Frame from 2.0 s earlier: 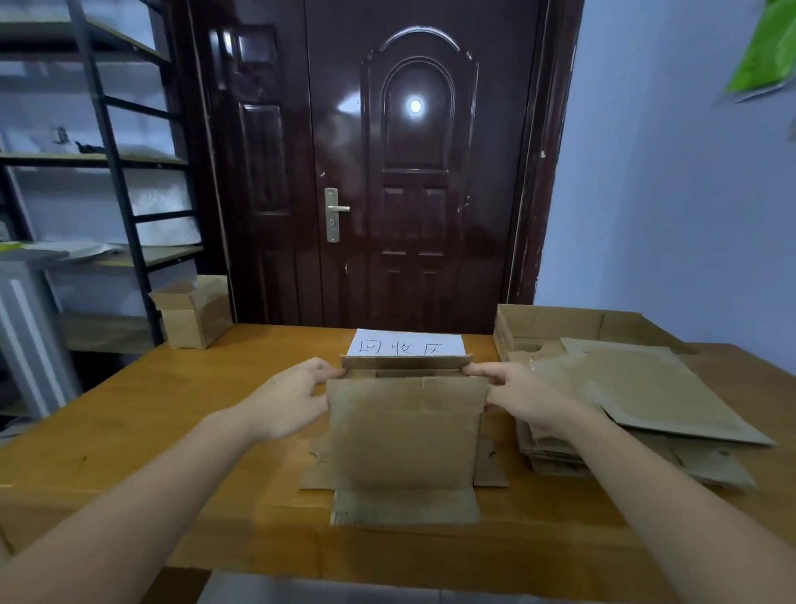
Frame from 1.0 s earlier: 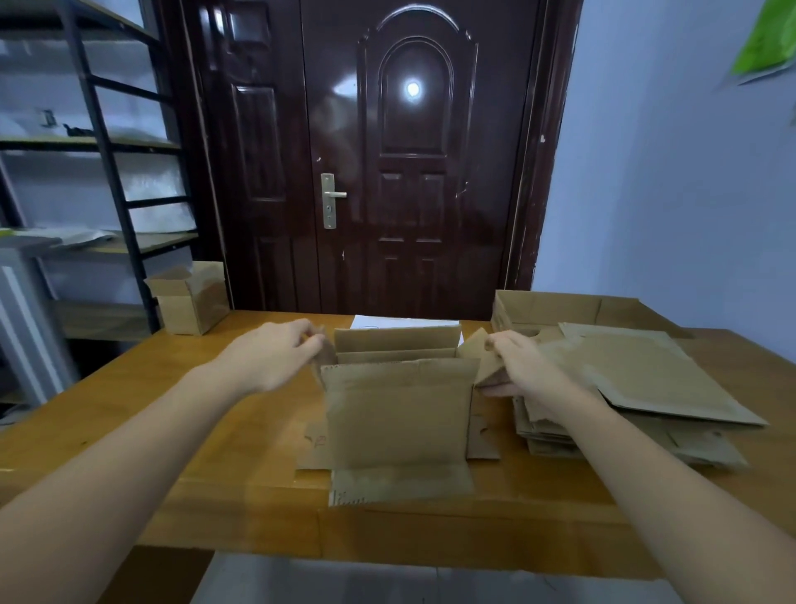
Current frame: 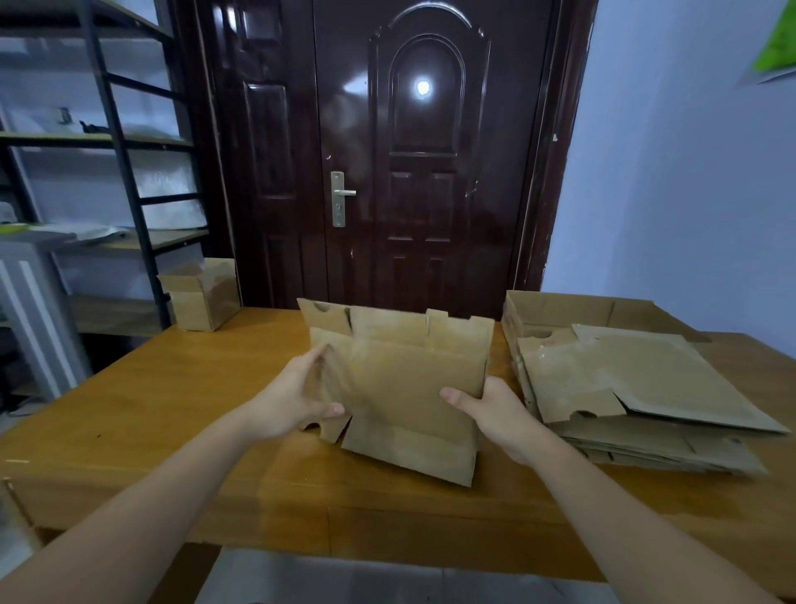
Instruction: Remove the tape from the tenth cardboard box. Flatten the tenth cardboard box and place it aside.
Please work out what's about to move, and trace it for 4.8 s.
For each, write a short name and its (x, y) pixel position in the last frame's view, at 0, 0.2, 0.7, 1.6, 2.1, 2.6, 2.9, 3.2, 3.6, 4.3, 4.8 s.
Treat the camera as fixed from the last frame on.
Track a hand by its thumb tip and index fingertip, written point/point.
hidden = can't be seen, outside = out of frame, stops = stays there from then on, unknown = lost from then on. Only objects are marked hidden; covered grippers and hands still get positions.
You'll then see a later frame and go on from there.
larger brown cardboard box: (398, 392) (403, 380) (401, 447) (401, 451) (408, 393) (605, 363) (597, 407) (591, 410) (586, 412) (606, 379) (606, 379)
left hand: (347, 408)/(325, 340) (356, 401)/(338, 334) (360, 467)/(339, 398) (361, 485)/(347, 400) (376, 432)/(352, 338) (593, 376)/(550, 322) (599, 409)/(553, 355) (594, 414)/(554, 359) (595, 416)/(549, 357) (530, 364)/(510, 325) (312, 338)/(299, 305)
right hand: (441, 386)/(441, 371) (452, 367)/(449, 360) (446, 463)/(455, 398) (451, 479)/(454, 391) (462, 417)/(475, 334) (677, 375)/(696, 322) (685, 421)/(679, 394) (652, 394)/(654, 375) (628, 411)/(638, 383) (579, 358)/(575, 332) (342, 333)/(343, 302)

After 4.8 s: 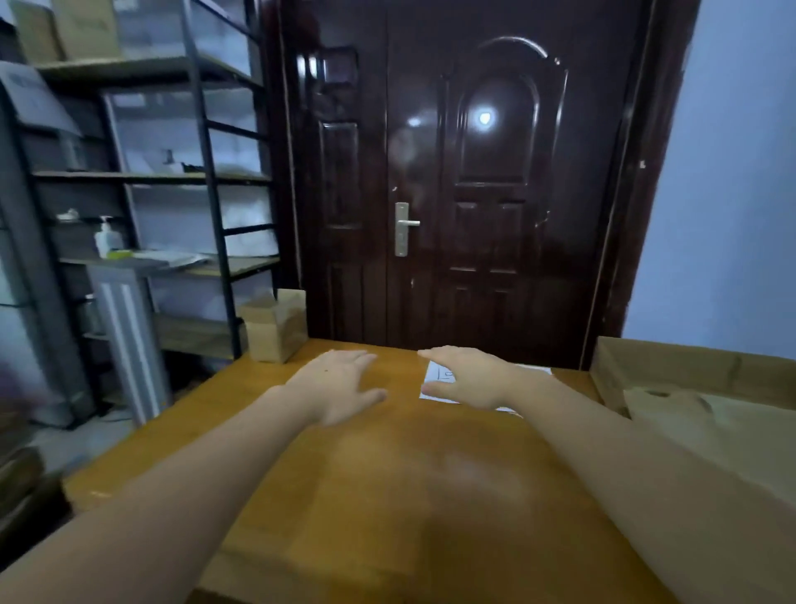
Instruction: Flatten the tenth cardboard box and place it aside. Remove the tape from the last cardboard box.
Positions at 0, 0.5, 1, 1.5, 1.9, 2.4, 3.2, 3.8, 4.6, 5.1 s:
small brown cardboard box: (275, 328) (275, 328) (274, 327) (320, 359) (378, 385) (445, 421) (452, 443) (462, 434) (456, 434) (460, 383)
left hand: (389, 389)/(373, 349) (278, 333)/(267, 309) (255, 316)/(263, 308) (336, 337)/(335, 339) (395, 365)/(385, 344) (430, 423)/(418, 390) (451, 447)/(417, 381) (465, 448)/(420, 392) (426, 471)/(397, 414) (453, 438)/(414, 406)
right hand: (421, 385)/(421, 348) (291, 342)/(294, 315) (276, 334)/(281, 305) (331, 362)/(326, 325) (402, 386)/(408, 360) (470, 428)/(485, 390) (488, 490)/(492, 392) (509, 448)/(525, 409) (510, 486)/(526, 426) (495, 431)/(497, 390)

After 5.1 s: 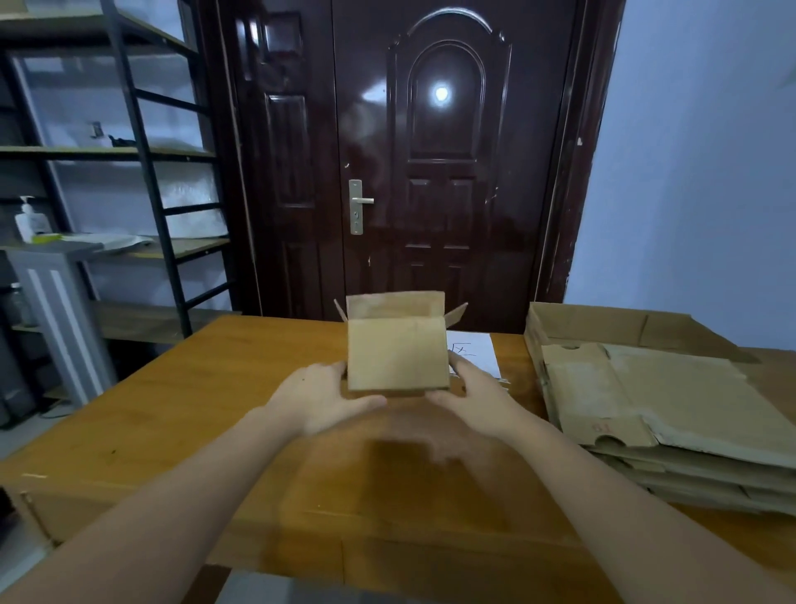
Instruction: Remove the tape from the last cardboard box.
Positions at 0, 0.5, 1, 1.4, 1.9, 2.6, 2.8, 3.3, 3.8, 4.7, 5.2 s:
small brown cardboard box: (397, 347) (416, 399) (417, 427) (414, 436) (427, 438) (426, 441) stops
left hand: (384, 395)/(354, 371) (380, 354)/(356, 414) (391, 389)/(396, 379) (404, 423)/(403, 393) (433, 455)/(427, 411) (432, 455)/(427, 409) (427, 449)/(428, 409) (422, 448)/(427, 405) (416, 424)/(417, 421) (418, 411)/(411, 407) (420, 423)/(408, 416)
right hand: (424, 387)/(430, 351) (456, 343)/(461, 385) (448, 370)/(467, 403) (431, 392)/(424, 378) (432, 452)/(428, 399) (440, 462)/(436, 447) (436, 452)/(433, 446) (438, 443)/(434, 441) (430, 449)/(424, 416) (429, 441)/(427, 425) (430, 425)/(423, 416)

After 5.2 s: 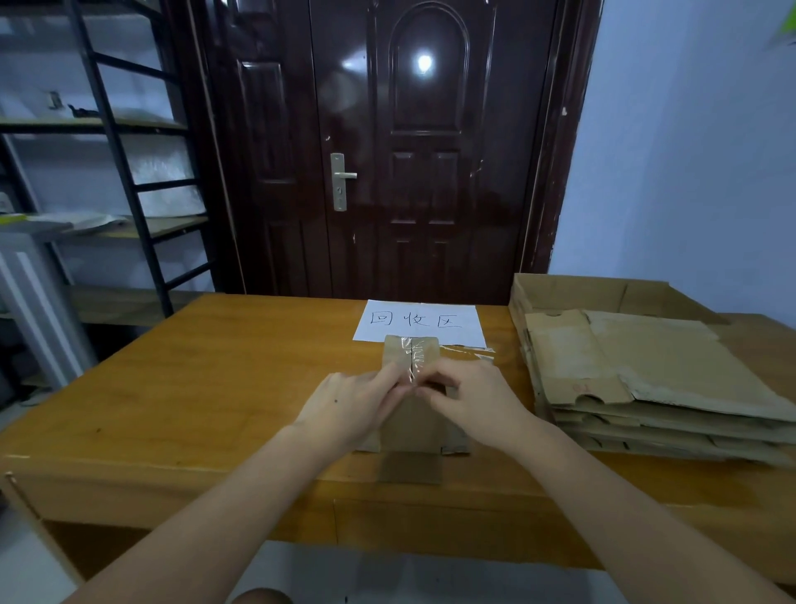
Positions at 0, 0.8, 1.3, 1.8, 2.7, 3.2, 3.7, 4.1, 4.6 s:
small brown cardboard box: (412, 408) (400, 407) (395, 414) (411, 424) (423, 424) (423, 426) (422, 428) (422, 426) (425, 422)
strip of clear packing tape: (412, 361) (393, 361) (393, 361) (393, 361) (420, 363) (423, 371) (430, 377) (432, 374) (442, 363)
left hand: (407, 388)/(395, 382) (401, 411)/(385, 387) (349, 371)/(359, 343) (412, 365)/(396, 341) (405, 344)/(406, 343) (417, 347)/(411, 352) (424, 360)/(418, 362) (416, 357)/(409, 365) (414, 367)/(411, 375)
right hand: (417, 390)/(410, 382) (388, 395)/(388, 386) (393, 392)/(403, 360) (419, 346)/(423, 333) (422, 337)/(411, 339) (423, 350)/(419, 348) (427, 358)/(422, 358) (423, 370)/(417, 354) (413, 385)/(413, 357)

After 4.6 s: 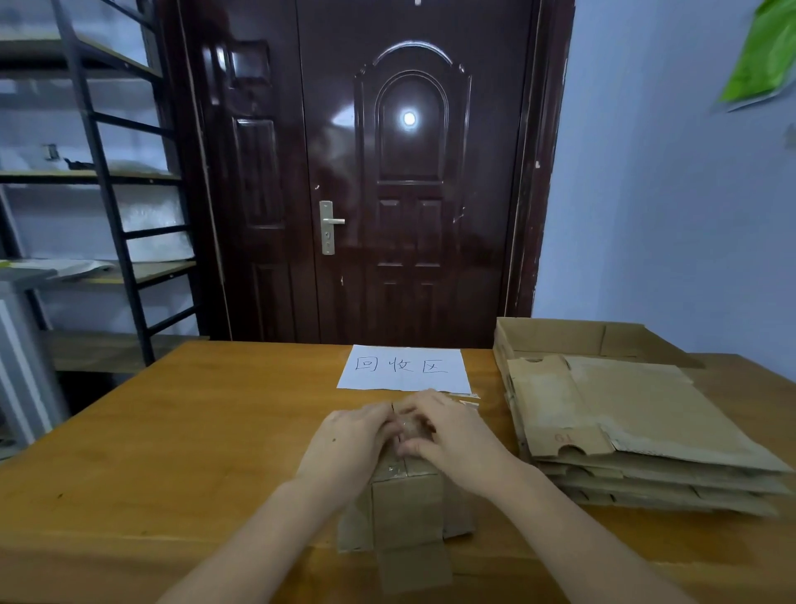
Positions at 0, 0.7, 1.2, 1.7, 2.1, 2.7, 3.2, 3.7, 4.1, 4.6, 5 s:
small brown cardboard box: (407, 479) (404, 482) (399, 478) (400, 477) (400, 477) (398, 464) stops
strip of clear packing tape: (405, 438) (400, 459) (395, 460) (397, 479) (390, 483) (396, 517) (400, 503) (401, 521) (400, 519) (391, 518) (399, 501)
left hand: (395, 420)/(392, 428) (399, 426)/(394, 438) (401, 447)/(395, 449) (386, 468)/(392, 463) (391, 478)/(387, 466) (406, 525)/(392, 512) (396, 499)/(391, 494) (391, 514)/(387, 509) (392, 514)/(384, 512) (393, 519)/(381, 508) (392, 501)/(382, 491)
right hand: (394, 440)/(393, 410) (407, 443)/(395, 418) (396, 450)/(391, 433) (404, 471)/(399, 459) (404, 470)/(396, 461) (411, 503)/(404, 499) (406, 500)/(398, 486) (406, 517)/(402, 503) (402, 521)/(402, 501) (403, 518)/(404, 511) (401, 511)/(394, 482)

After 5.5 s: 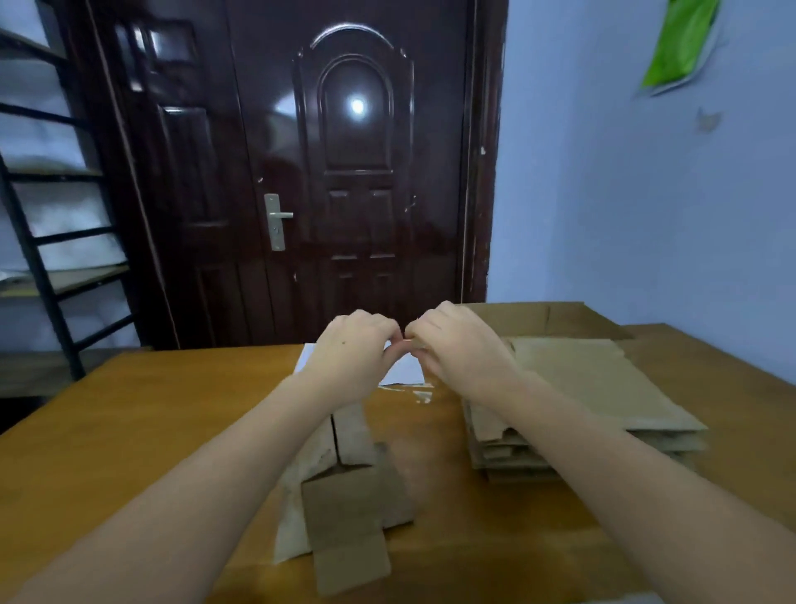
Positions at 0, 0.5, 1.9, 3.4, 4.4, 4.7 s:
small brown cardboard box: (340, 488) (340, 488) (359, 456) (359, 450) (335, 445) (331, 444)
strip of clear packing tape: (405, 341) (482, 333) hidden hidden hidden hidden
left hand: (412, 341)/(394, 351) (459, 340)/(447, 327) (337, 462)/(337, 404) (342, 423)/(303, 405) (254, 413)/(254, 417) (218, 431)/(252, 427)
right hand: (417, 345)/(417, 341) (498, 303)/(495, 310) (391, 433)/(342, 405) (376, 413)/(386, 379) (410, 404)/(398, 385) (384, 423)/(414, 365)

